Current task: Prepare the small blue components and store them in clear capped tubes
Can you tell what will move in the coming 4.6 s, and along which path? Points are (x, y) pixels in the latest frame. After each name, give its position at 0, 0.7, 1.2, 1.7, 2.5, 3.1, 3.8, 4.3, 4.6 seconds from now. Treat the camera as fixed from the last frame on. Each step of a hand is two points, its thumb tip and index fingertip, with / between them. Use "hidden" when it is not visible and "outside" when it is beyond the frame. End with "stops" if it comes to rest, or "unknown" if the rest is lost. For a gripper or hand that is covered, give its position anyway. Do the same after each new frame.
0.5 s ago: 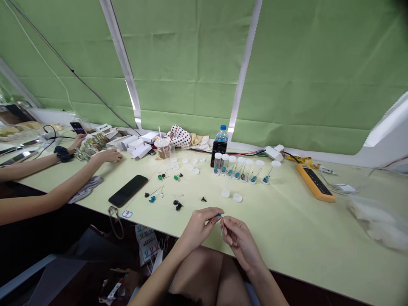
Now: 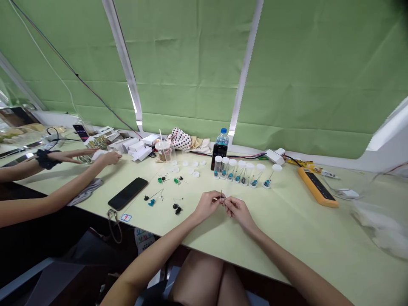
thin metal pick tool: (224, 201) (228, 202) (228, 205) (227, 205) (228, 209) (229, 205) stops
right hand: (226, 201)/(224, 208) (234, 208)/(229, 205) (234, 212)/(230, 209) (234, 212)/(230, 209) (228, 205)/(224, 214) (233, 201)/(226, 206) (234, 206)/(232, 204) stops

